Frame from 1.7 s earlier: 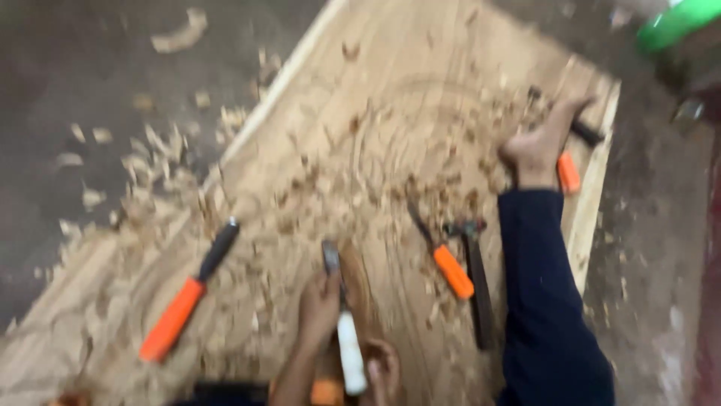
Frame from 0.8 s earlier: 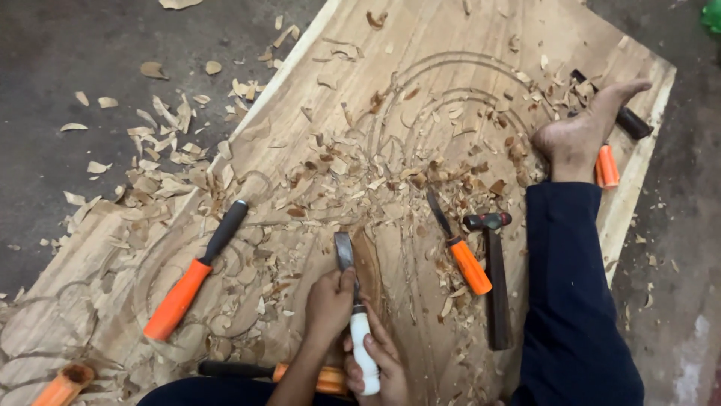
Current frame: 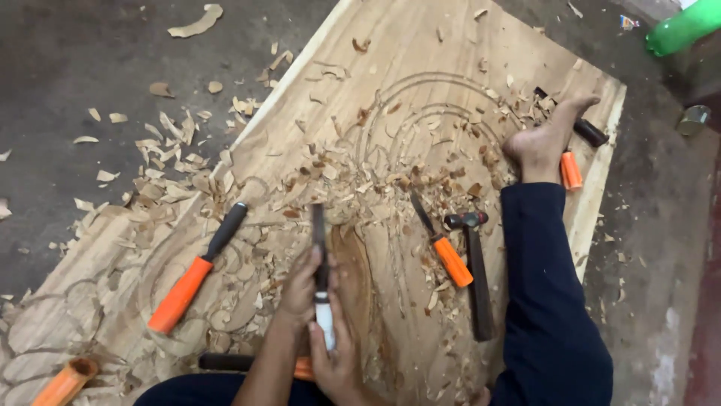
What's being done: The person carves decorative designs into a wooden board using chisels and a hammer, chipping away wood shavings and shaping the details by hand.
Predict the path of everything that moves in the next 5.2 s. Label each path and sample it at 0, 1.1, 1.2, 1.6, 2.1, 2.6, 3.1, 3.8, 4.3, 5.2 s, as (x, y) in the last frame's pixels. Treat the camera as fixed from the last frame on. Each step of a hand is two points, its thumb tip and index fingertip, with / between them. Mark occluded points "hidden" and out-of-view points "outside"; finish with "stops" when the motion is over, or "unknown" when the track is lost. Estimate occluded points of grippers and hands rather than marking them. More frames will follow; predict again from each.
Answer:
white-handled wide chisel: (321, 288) (393, 315) (382, 326) (387, 324) (385, 319) (342, 305) (386, 333) (368, 320) (366, 319) (383, 319)
left hand: (324, 254)/(336, 268) (345, 289)/(349, 294) (354, 291)/(354, 305) (354, 284)/(357, 302) (350, 278)/(355, 294) (309, 263)/(320, 271) (353, 289)/(356, 306) (339, 279)/(346, 293) (336, 275)/(343, 289) (355, 279)/(360, 294)
right hand: (325, 318)/(342, 283) (418, 347)/(416, 320) (412, 356)/(407, 328) (407, 350)/(399, 325) (413, 354)/(403, 329) (377, 330)/(369, 301) (411, 365)/(399, 338) (398, 362)/(391, 336) (393, 357)/(385, 331) (412, 358)/(403, 333)

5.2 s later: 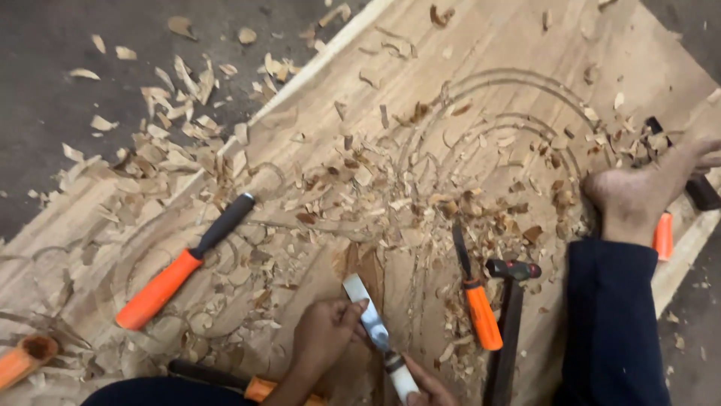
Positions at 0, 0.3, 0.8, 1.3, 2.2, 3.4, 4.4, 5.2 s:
white-handled wide chisel: (385, 347) (381, 344) (323, 298) (389, 337) (337, 335) (324, 340) (325, 331) (433, 364)
left hand: (364, 304)/(365, 320) (359, 297)/(360, 313) (297, 248)/(308, 248) (365, 293)/(365, 310) (328, 275)/(338, 276) (339, 273)/(345, 292) (339, 265)/(345, 278) (376, 308)/(389, 296)
right hand: (407, 394)/(404, 361) (400, 390)/(399, 356) (346, 356)/(350, 324) (407, 381)/(400, 347) (338, 391)/(352, 343) (307, 365)/(337, 325) (307, 354)/(336, 313) (473, 332)/(504, 311)

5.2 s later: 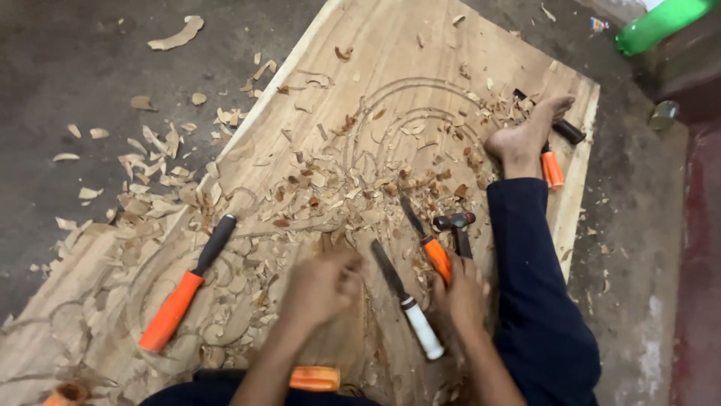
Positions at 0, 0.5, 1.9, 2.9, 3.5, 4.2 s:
orange-handled narrow chisel: (428, 240) (328, 242) hidden (454, 274) (369, 311) (358, 314)
left hand: (353, 270)/(360, 259) (345, 248)/(343, 222) (369, 246)/(365, 209) (328, 233)/(339, 226) (362, 288)/(355, 287) (357, 268)/(356, 280)
right hand: (434, 275)/(451, 251) (363, 283)/(365, 260) (313, 199)/(310, 169) (439, 302)/(441, 277) (396, 321)/(396, 301) (376, 316)/(372, 294)

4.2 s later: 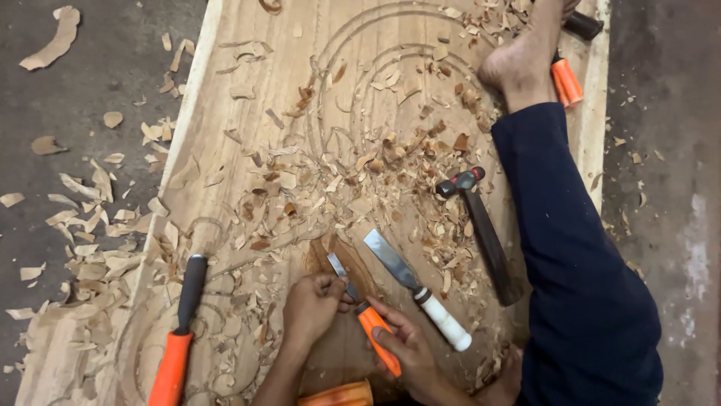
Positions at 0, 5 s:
orange-handled narrow chisel: (364, 309) (341, 316)
right hand: (375, 334)/(369, 302) outside/(471, 368)

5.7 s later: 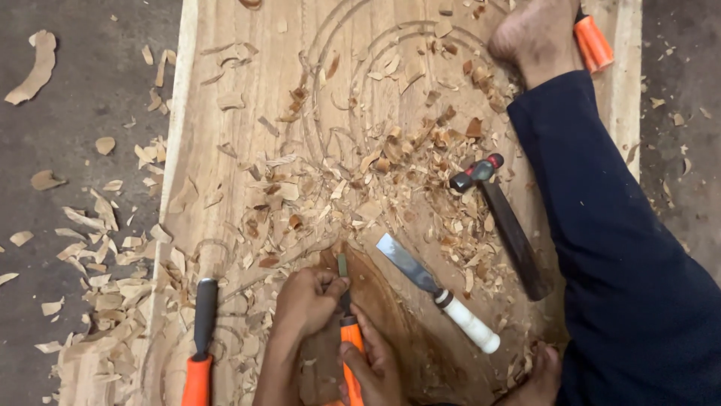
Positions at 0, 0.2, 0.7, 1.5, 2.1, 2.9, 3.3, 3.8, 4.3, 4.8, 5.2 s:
orange-handled narrow chisel: (348, 324) (341, 304) (340, 314) (368, 279) (285, 271) (321, 313) (336, 296) (381, 290) (250, 310) stops
left hand: (345, 281)/(340, 288) (336, 259)/(334, 267) (336, 270)/(334, 279) (337, 288)/(342, 245) (319, 270)/(291, 251) (358, 283)/(335, 283) (371, 273)/(344, 269) (369, 275)/(374, 242) (271, 283)/(249, 286) (274, 291)/(252, 288) (282, 294)/(262, 287)
right hand: (498, 117)/(494, 104) (463, 51)/(462, 45) (330, 334)/(344, 295) (361, 312)/(379, 258) (347, 335)/(334, 322) (392, 294)/(378, 281) (493, 315)/(479, 290) (422, 294)/(386, 255) (363, 229)/(329, 201) (357, 282)/(329, 269) (352, 326)/(327, 323)

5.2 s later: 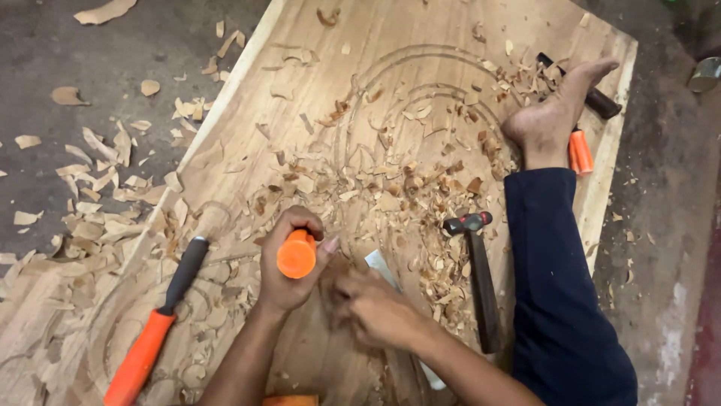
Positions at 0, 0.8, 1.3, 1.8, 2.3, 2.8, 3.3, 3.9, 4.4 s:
orange-handled narrow chisel: (297, 253) (365, 309) (360, 309) (351, 298) (347, 296) (332, 242) (366, 296) (349, 300) (338, 301)
left hand: (331, 244)/(316, 233) (368, 287)/(359, 293) (362, 277)/(356, 286) (356, 260)/(350, 270) (357, 255)/(352, 261) (327, 215)/(338, 217) (361, 265)/(357, 276) (357, 272)/(354, 277) (349, 263)/(354, 265)
right hand: (357, 312)/(335, 302) (352, 345)/(385, 301) (355, 344)/(366, 307) (530, 83)/(522, 81) (521, 126)/(512, 122) (592, 35)/(561, 35) (614, 63)/(582, 58) (546, 111)/(531, 106) (536, 173)/(528, 161)

